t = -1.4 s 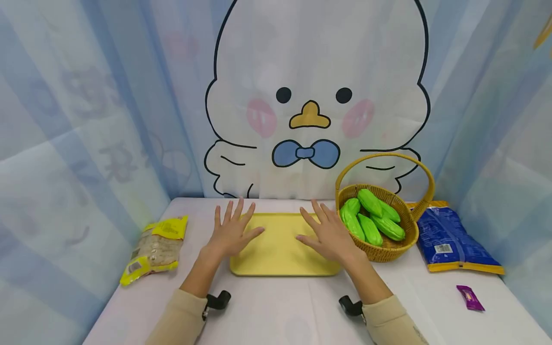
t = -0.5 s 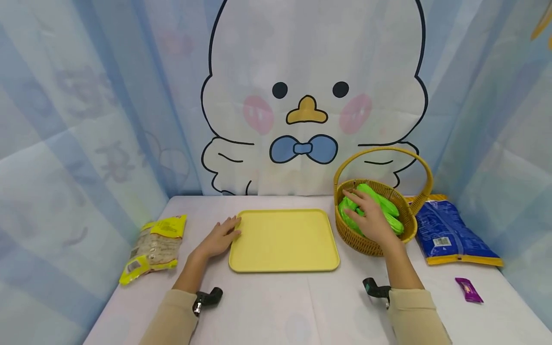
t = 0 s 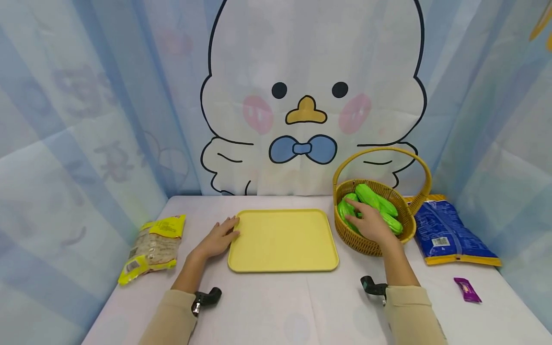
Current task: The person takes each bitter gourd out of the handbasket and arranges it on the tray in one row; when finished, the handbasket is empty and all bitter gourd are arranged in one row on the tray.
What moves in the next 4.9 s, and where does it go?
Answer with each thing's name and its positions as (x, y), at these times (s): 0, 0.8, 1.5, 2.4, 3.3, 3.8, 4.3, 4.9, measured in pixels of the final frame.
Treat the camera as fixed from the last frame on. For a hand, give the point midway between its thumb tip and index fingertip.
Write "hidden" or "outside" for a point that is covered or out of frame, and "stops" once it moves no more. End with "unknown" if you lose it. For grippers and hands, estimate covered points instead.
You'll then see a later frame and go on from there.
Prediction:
green bitter gourd: (349, 218) (350, 217) (359, 212) (330, 210) (289, 231) (269, 233) (259, 234) (253, 235)
right hand: (345, 206) (344, 210) (356, 194) (330, 200) (286, 224) (266, 226) (256, 226) (248, 228)

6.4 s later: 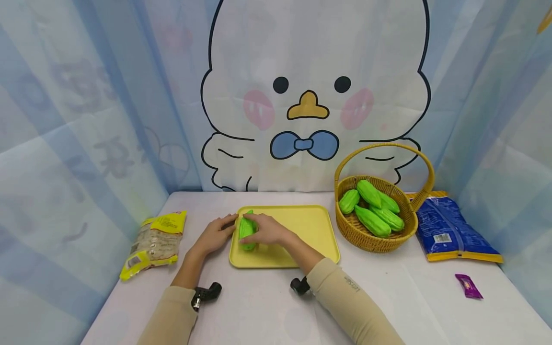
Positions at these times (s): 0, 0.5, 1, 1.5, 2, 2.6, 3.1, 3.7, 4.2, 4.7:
right hand: (243, 226) (244, 226) (260, 214) (280, 210) (309, 199) (346, 188) (366, 194) (363, 209) (362, 212) (361, 214)

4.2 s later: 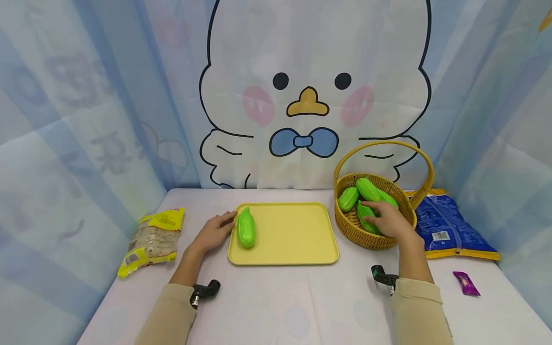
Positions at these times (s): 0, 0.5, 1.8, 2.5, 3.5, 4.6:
green bitter gourd: (368, 218) (367, 218) (370, 198) (358, 194) (306, 204) (274, 220)
right hand: (361, 210) (360, 212) (366, 192) (360, 190) (305, 203) (272, 217)

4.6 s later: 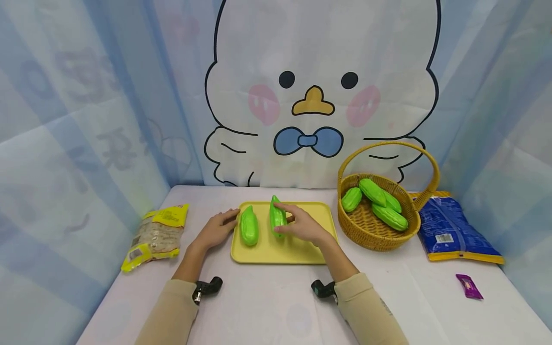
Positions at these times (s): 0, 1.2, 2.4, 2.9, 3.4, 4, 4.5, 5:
green bitter gourd: (278, 218) (270, 226) stops
right hand: (276, 216) (270, 222) (266, 222) (265, 222) (272, 213) (293, 201) (322, 193) (347, 185)

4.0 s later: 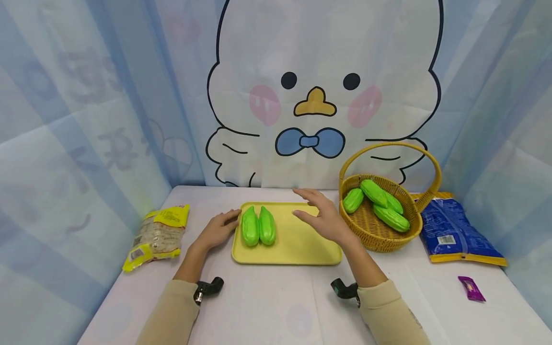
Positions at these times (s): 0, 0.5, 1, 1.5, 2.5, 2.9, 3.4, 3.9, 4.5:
right hand: (295, 201) (323, 194) (349, 186) (365, 182) (367, 184) (366, 186) (366, 187) (365, 177) (368, 184)

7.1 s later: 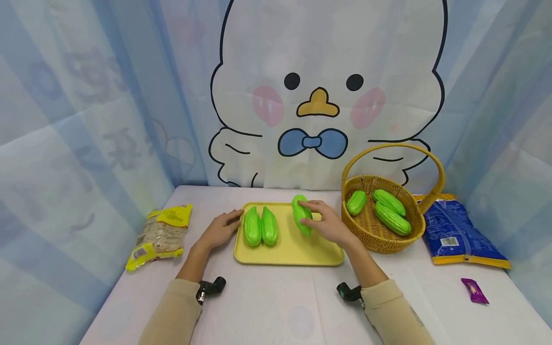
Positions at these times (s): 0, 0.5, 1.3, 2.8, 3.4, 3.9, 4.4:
green bitter gourd: (302, 215) (290, 225) (288, 227) stops
right hand: (300, 211) (287, 219) (285, 220) (283, 220) (297, 201) (330, 195) (368, 185)

